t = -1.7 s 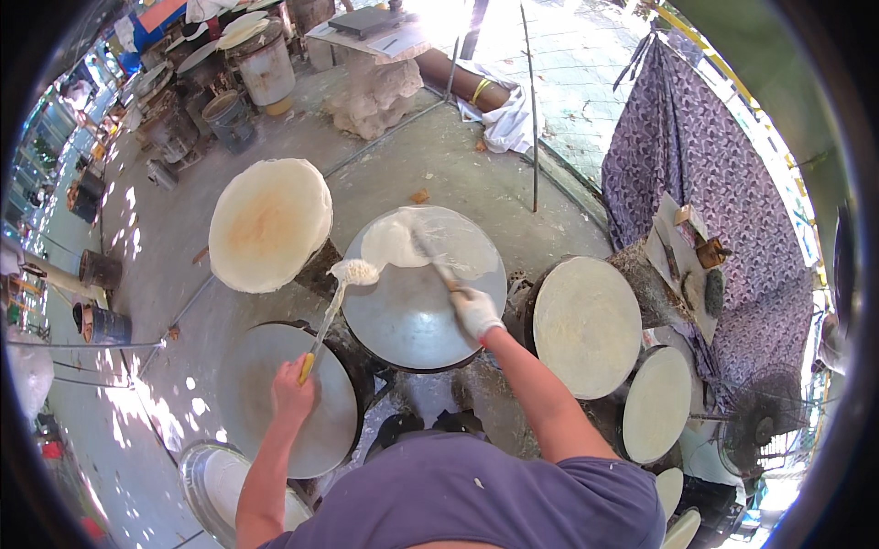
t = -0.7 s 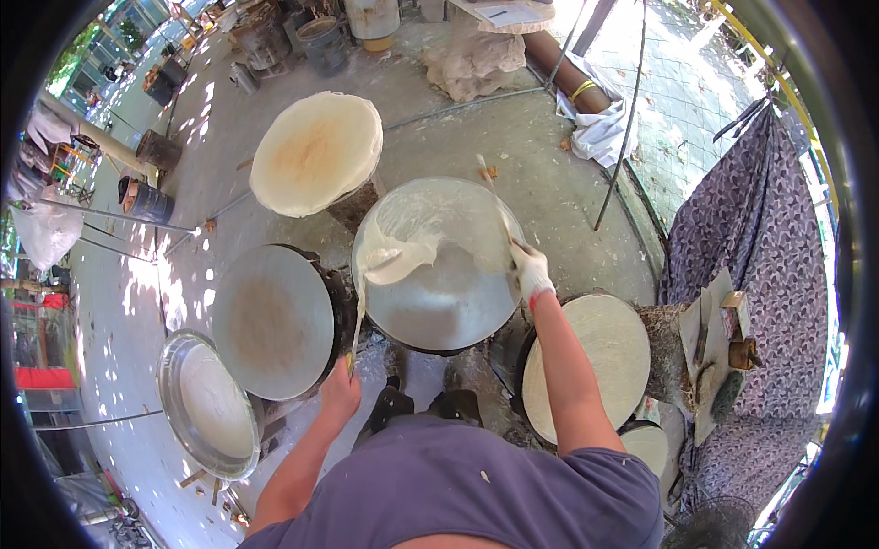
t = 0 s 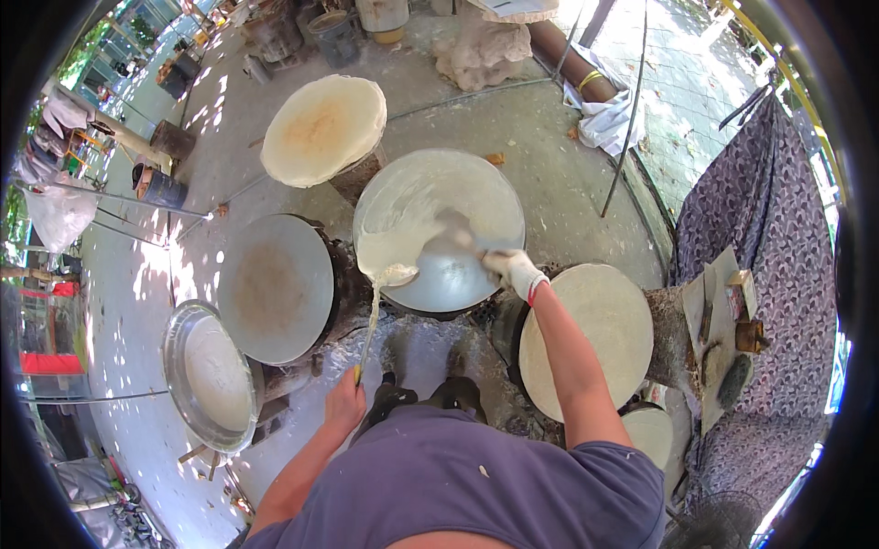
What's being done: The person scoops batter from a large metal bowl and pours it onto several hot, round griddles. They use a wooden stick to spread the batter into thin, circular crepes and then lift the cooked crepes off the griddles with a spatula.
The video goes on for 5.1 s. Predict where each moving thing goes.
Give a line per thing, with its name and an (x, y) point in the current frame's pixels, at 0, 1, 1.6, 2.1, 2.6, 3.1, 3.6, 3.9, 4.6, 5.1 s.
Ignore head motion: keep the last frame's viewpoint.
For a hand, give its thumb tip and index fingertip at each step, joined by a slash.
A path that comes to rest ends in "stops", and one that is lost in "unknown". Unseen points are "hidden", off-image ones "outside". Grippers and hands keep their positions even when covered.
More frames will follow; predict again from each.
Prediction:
long-handled metal ladle: (375, 313) (226, 316) (234, 325) (341, 339) (362, 328) (331, 324) (307, 280) (352, 326) (399, 299) (362, 313)
flat wooden spreading stick: (477, 251) (370, 302) (399, 332) (481, 298) (505, 262) (472, 305) (492, 283) (492, 250) (449, 311) (449, 305)
left hand: (360, 386)/(356, 372) (235, 370)/(239, 362) (245, 381)/(248, 374) (342, 399)/(347, 393) (352, 387)/(357, 381) (322, 372)/(329, 367) (291, 354)/(303, 354) (342, 363)/(351, 367) (410, 339)/(402, 337) (357, 352)/(357, 355)
right hand: (481, 256)/(481, 266) (364, 317)/(373, 312) (393, 346)/(398, 341) (483, 320)/(484, 321) (503, 277)/(512, 269) (466, 302)/(473, 291) (486, 294)/(490, 286) (492, 267)/(494, 260) (449, 333)/(447, 327) (462, 315)/(459, 308)

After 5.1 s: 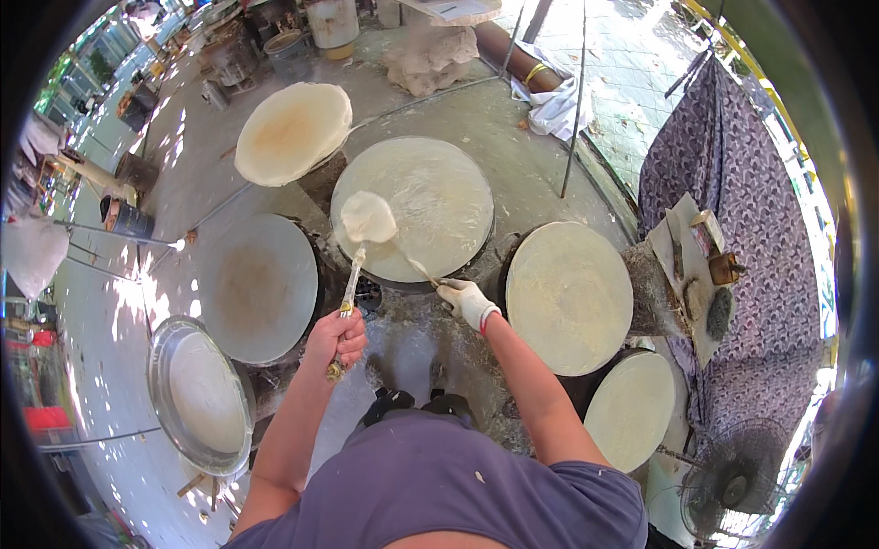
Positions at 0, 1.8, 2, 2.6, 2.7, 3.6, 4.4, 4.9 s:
long-handled metal ladle: (353, 274) (210, 281) (212, 288) (193, 320) (183, 319) (240, 372) (258, 386) (179, 407)
flat wooden spreading stick: (430, 279) (297, 286) (273, 287) (267, 283) (260, 295) (280, 239) (284, 305) (247, 385)
left hand: (353, 315)/(353, 319) (205, 326)/(201, 302) (200, 335)/(198, 312) (196, 368)/(188, 351) (198, 369)/(192, 356) (263, 422)/(256, 417) (278, 443)/(269, 434) (213, 451)/(211, 443)
right hand: (444, 285)/(440, 282) (293, 302)/(303, 295) (279, 298)/(285, 291) (272, 295)/(276, 291) (271, 303)/(273, 302) (286, 245)/(294, 251) (290, 308)/(299, 311) (247, 391)/(250, 395)

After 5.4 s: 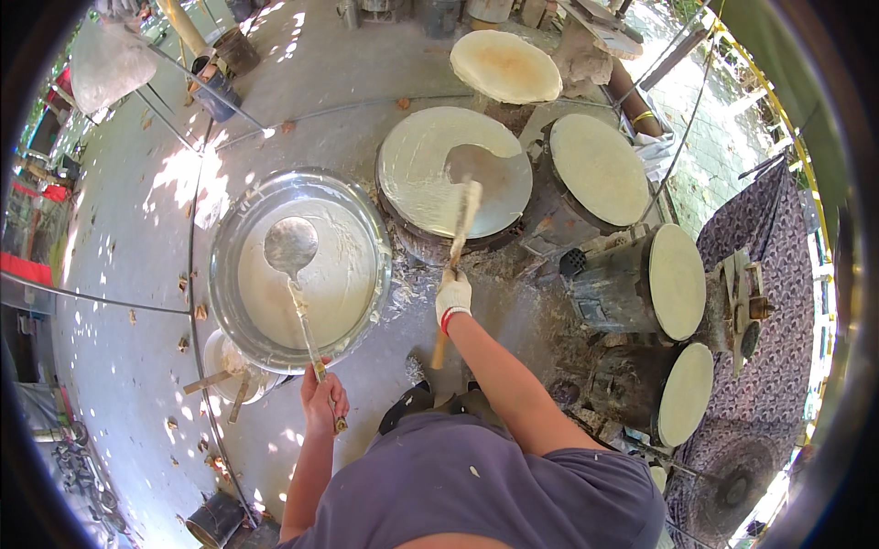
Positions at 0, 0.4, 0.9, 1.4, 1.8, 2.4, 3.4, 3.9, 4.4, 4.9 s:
long-handled metal ladle: (302, 313) (335, 301) (426, 261) (473, 235) (446, 240) (427, 244) (456, 272) (455, 229) (440, 245) (606, 355)
flat wooden spreading stick: (455, 264) (459, 271) (514, 237) (529, 191) (522, 219) (503, 217) (507, 186) (480, 246) (525, 259) (619, 455)
left hand: (330, 377)/(328, 360) (355, 370)/(356, 357) (449, 329)/(448, 324) (493, 298)/(490, 293) (465, 301)/(463, 295) (437, 303)/(434, 296) (470, 308)/(475, 318) (481, 258)/(473, 263) (445, 286)/(440, 291) (576, 379)/(574, 377)
right hand: (448, 268)/(442, 273) (455, 275)/(453, 283) (523, 254)/(522, 255) (532, 197)/(531, 198) (521, 218)/(519, 213) (514, 234)/(510, 230) (515, 190)/(508, 190) (490, 264)/(483, 264) (523, 265)/(517, 261) (611, 454)/(603, 451)

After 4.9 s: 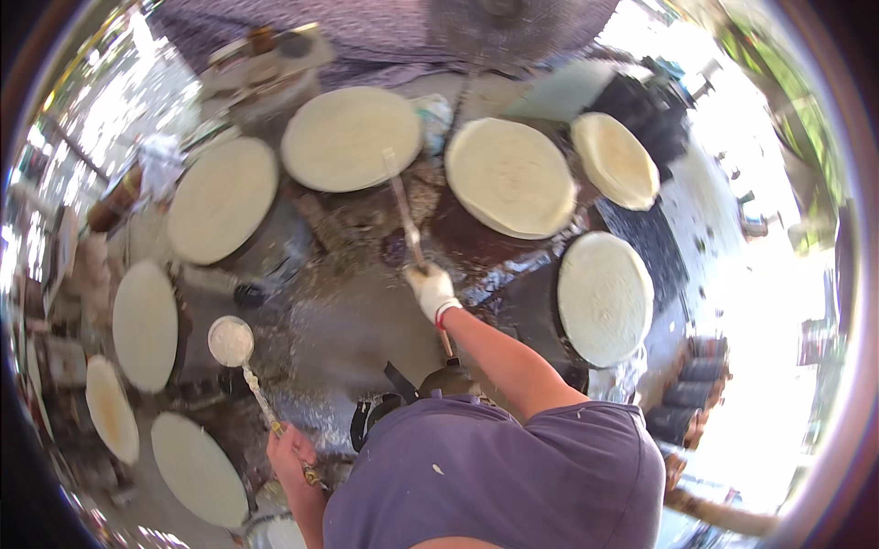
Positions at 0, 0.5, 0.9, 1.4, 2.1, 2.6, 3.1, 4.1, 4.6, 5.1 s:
long-handled metal ladle: (257, 391) (433, 246) (432, 252) (465, 271) (437, 276) (451, 259) (428, 297) outside outside outside
flat wooden spreading stick: (415, 247) (560, 195) (617, 219) (633, 345) (726, 201) (642, 130) (591, 157) (325, 541) outside (318, 517)
thin round golden crepe: (511, 176) (503, 178) (554, 183) (598, 295) (654, 213) (641, 133) (614, 157) stops
thin round pale crepe: (604, 298) (604, 298) (604, 298) (604, 298) (649, 294) hidden hidden hidden hidden hidden
left hand: (287, 425)/(286, 427) (436, 294)/(437, 296) (427, 287)/(425, 291) (449, 299)/(450, 301) (436, 307)/(435, 310) (458, 290)/(457, 293) (446, 328)/(446, 336) (387, 546)/(393, 548) outside outside
right hand: (411, 267)/(412, 272) (552, 205)/(552, 211) (599, 223)/(594, 222) (623, 348)/(621, 354) (714, 204)/(710, 204) (660, 145)/(657, 146) (607, 178)/(605, 170) (325, 541)/(328, 526) outside (333, 523)/(318, 509)

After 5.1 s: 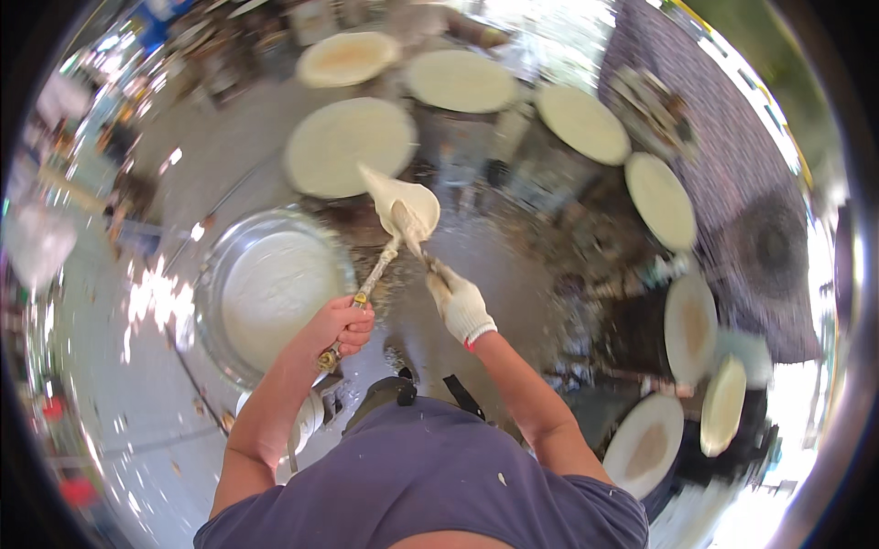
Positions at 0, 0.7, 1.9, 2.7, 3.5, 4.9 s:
long-handled metal ladle: (383, 261) (674, 471) (675, 424) (675, 387) (675, 383) (667, 380)
flat wooden spreading stick: (429, 262) (624, 471) (634, 459) (636, 471) (645, 445) (590, 463)
left hand: (370, 311)/(362, 314) (643, 477)/(645, 471) (662, 398)/(669, 400) (660, 354)/(672, 363) (653, 395)/(651, 393) (632, 390)/(632, 386)
right hand: (433, 278)/(434, 261) (602, 487)/(608, 481) (627, 459)/(622, 454) (630, 473)/(629, 471) (640, 456)/(634, 451) (585, 463)/(581, 460)

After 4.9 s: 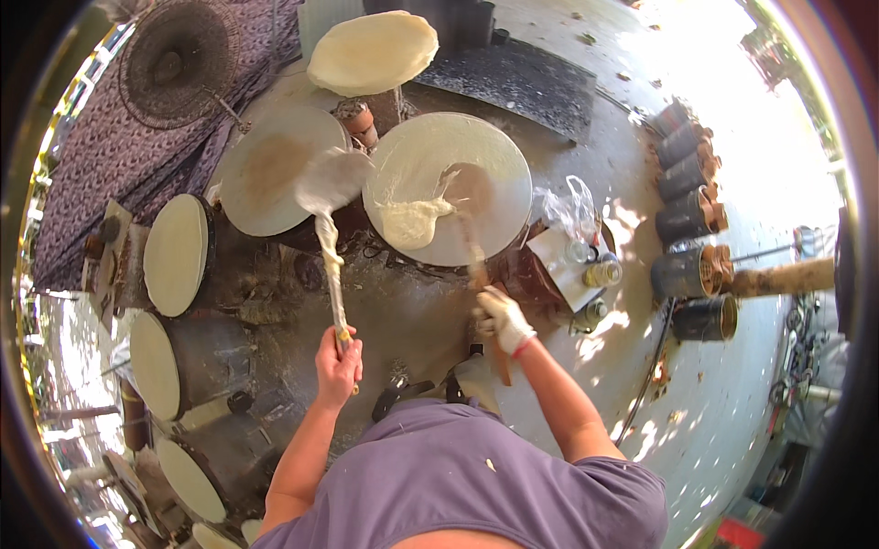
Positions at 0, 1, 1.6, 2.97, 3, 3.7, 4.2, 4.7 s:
long-handled metal ladle: (332, 268) (271, 334) (384, 326) (380, 300) (383, 299) (414, 296) (438, 248) (395, 246)
flat wooden spreading stick: (481, 279) (449, 286) (503, 269) (492, 213) (493, 207) (504, 190) (471, 267) (506, 243)
left hand: (357, 343)/(354, 333) (282, 397)/(286, 385) (394, 391)/(400, 383) (379, 346)/(387, 341) (380, 346)/(387, 341) (416, 336)/(417, 340) (460, 284)/(454, 287) (397, 289)/(397, 295)
right hand: (481, 297)/(480, 288) (440, 286)/(439, 285) (509, 280)/(505, 280) (499, 231)/(498, 225) (499, 226)/(497, 221) (505, 207)/(500, 205) (480, 283)/(475, 275) (514, 259)/(509, 256)

